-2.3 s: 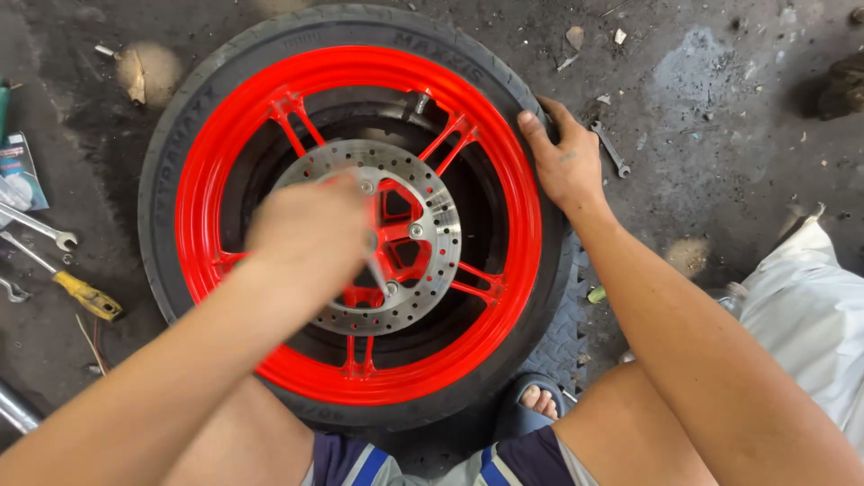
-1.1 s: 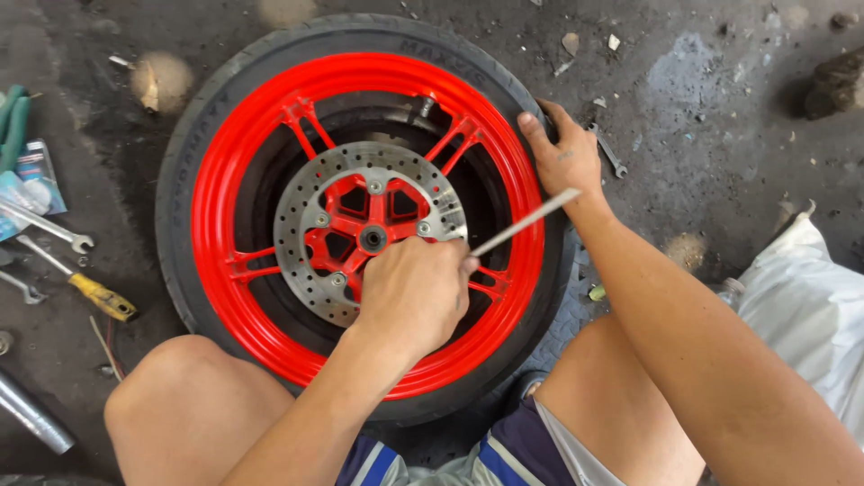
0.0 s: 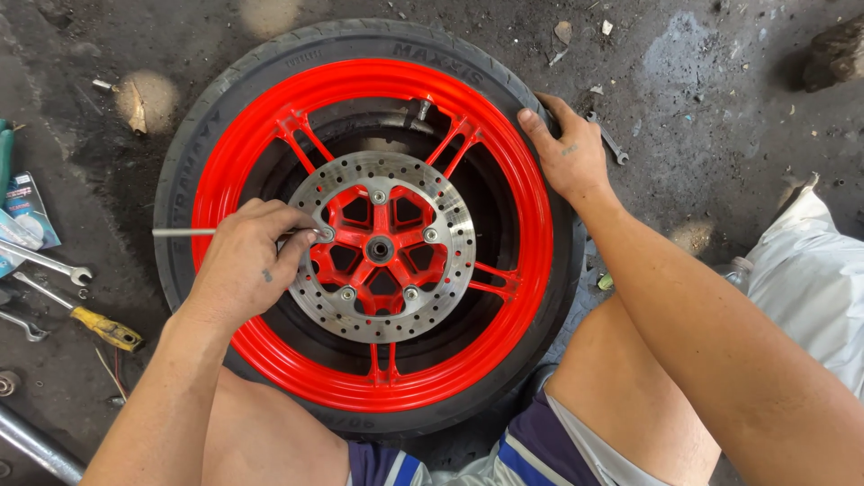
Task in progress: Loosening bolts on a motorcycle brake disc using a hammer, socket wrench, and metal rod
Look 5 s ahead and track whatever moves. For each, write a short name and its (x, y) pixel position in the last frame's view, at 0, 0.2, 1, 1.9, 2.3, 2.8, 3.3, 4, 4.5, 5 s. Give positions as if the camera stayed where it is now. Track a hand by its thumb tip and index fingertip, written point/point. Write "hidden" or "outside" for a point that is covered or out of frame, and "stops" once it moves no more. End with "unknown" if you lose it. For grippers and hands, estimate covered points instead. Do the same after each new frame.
long metal hex key: (216, 232) (220, 194) (225, 177) (212, 165) (211, 165) (218, 161) (199, 205) (359, 299) (362, 299) (346, 124)
left hand: (312, 236)/(315, 233) (312, 246)/(316, 245) (303, 244)/(315, 247) (309, 235)/(314, 234) (314, 236)/(316, 239) (310, 233)/(316, 235) (311, 239)/(297, 237) (429, 407)/(428, 357) (404, 394)/(410, 372) (359, 161)/(370, 142)

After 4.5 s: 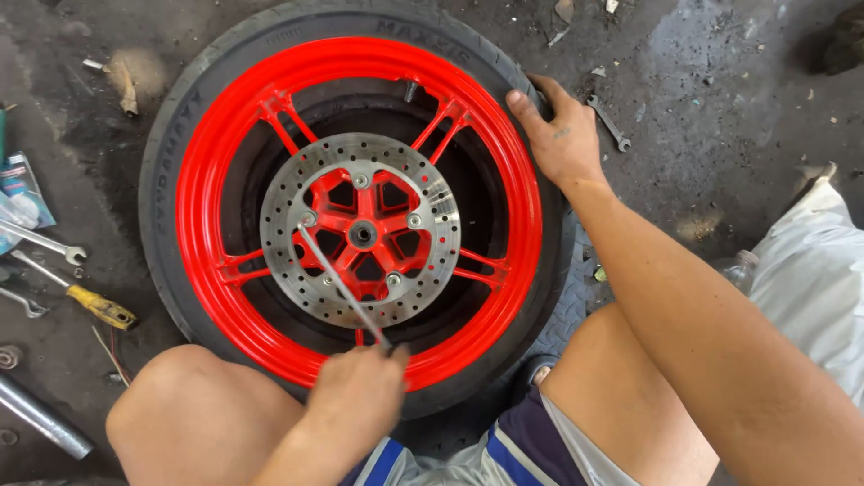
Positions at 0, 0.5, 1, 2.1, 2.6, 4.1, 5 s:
long metal hex key: (344, 289) (321, 110) (235, 187) (254, 219) (364, 231) (390, 169) (372, 176)
left hand: (384, 385)/(391, 363) (333, 148)/(348, 129) (245, 207)/(227, 176) (251, 221)/(210, 229) (428, 283)/(428, 243) (350, 192)/(360, 201) (361, 189)/(364, 188)
right hand: (511, 95)/(525, 77) (510, 97)/(525, 80) (512, 100)/(525, 82) (511, 97)/(524, 79) (511, 91)/(526, 74) (501, 92)/(529, 98) (377, 178)/(382, 178)

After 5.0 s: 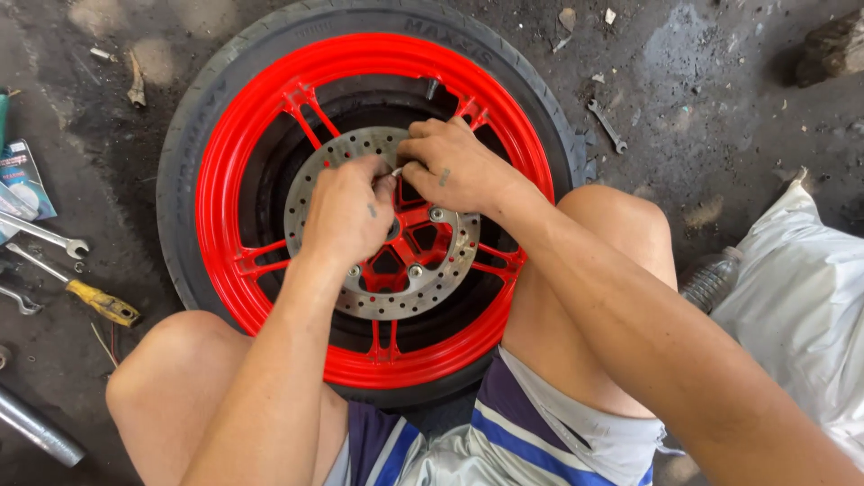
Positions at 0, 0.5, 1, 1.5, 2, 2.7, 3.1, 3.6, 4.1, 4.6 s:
long metal hex key: (402, 169) (397, 166) (412, 161) (400, 169) (391, 182) (393, 125) (274, 185) (392, 214) (355, 277) (360, 276)
left hand: (393, 181)/(394, 180) (388, 183)/(390, 179) (395, 179)/(400, 177) (370, 189)/(382, 181) (330, 216)/(334, 210) (333, 196)/(382, 164) (198, 166)/(220, 158) (412, 258)/(435, 217) (329, 330)/(339, 325) (312, 314)/(366, 289)
right hand: (408, 171)/(410, 171) (401, 178)/(405, 172) (399, 174)/(405, 172) (414, 164)/(410, 156) (422, 161)/(416, 149) (413, 103)/(406, 78) (422, 93)/(421, 37) (447, 54)/(442, 17) (468, 38)/(464, 2) (464, 37)/(459, 4)

